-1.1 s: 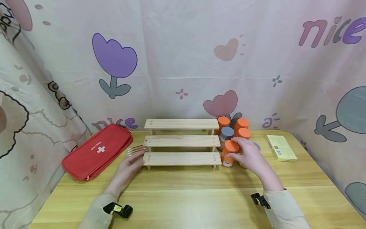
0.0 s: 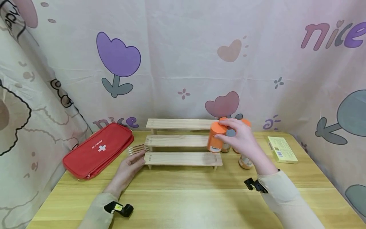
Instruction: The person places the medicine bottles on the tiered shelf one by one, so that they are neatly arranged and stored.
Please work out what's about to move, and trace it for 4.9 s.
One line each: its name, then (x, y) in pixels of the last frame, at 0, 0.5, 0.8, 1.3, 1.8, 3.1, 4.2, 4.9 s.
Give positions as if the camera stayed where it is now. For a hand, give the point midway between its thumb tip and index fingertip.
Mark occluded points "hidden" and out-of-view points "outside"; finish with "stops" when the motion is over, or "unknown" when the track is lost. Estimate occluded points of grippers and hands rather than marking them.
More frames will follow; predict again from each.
orange medicine bottle: (216, 137) (180, 121) (165, 116) (157, 113) stops
gray-capped medicine bottle: (247, 160) (247, 160) (247, 160) (247, 160) (247, 160) (247, 160) (249, 155) (242, 151)
right hand: (214, 130) (174, 113) (159, 108) (149, 105) (152, 103) (216, 145) (248, 149) (240, 145)

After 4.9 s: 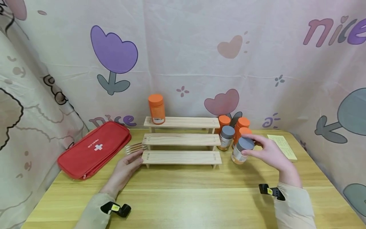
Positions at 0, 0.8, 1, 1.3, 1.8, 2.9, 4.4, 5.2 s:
gray-capped medicine bottle: (242, 150) (196, 118) (189, 113) (184, 110) stops
gray-capped medicine bottle: (226, 138) (226, 138) (226, 138) (226, 138) (226, 138) (226, 138) (228, 135) (215, 115)
right hand: (240, 144) (190, 109) (183, 104) (177, 101) (175, 101) (211, 129) (223, 128) (210, 106)

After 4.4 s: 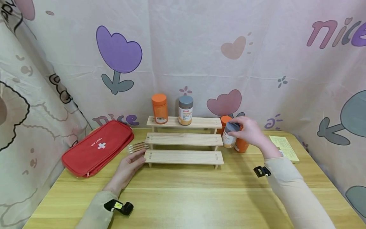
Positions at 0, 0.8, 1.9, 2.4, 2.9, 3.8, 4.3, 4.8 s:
gray-capped medicine bottle: (230, 135) (218, 115) (213, 112) stops
orange medicine bottle: (242, 144) (242, 144) (242, 144) (242, 144) (243, 139) (238, 137) (218, 135) (179, 132)
right hand: (226, 128) (213, 106) (224, 112) (240, 127) (245, 133) (237, 130) (217, 128) (175, 124)

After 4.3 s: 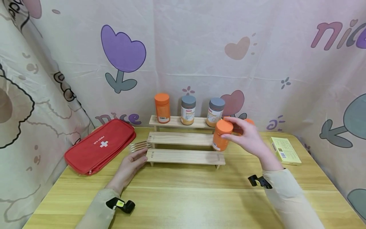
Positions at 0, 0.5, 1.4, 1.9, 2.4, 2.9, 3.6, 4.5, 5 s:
orange medicine bottle: (222, 135) (182, 132) (159, 127) stops
orange medicine bottle: (227, 127) (227, 127) (227, 127) (227, 127) (227, 127) (227, 127) (227, 127) (228, 129) (234, 132)
right hand: (220, 128) (178, 123) (153, 120) (155, 120) (177, 127) (205, 134) (227, 122) (226, 122) (232, 125)

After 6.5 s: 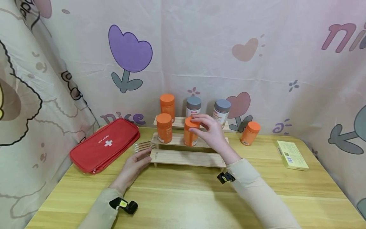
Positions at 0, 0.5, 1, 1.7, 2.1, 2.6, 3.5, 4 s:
orange medicine bottle: (250, 133) (250, 133) (250, 133) (250, 133) (251, 133) (244, 141) (229, 133) (222, 133)
right hand: (187, 126) (191, 124) (222, 128) (253, 123) (252, 125) (243, 133) (227, 126) (219, 127)

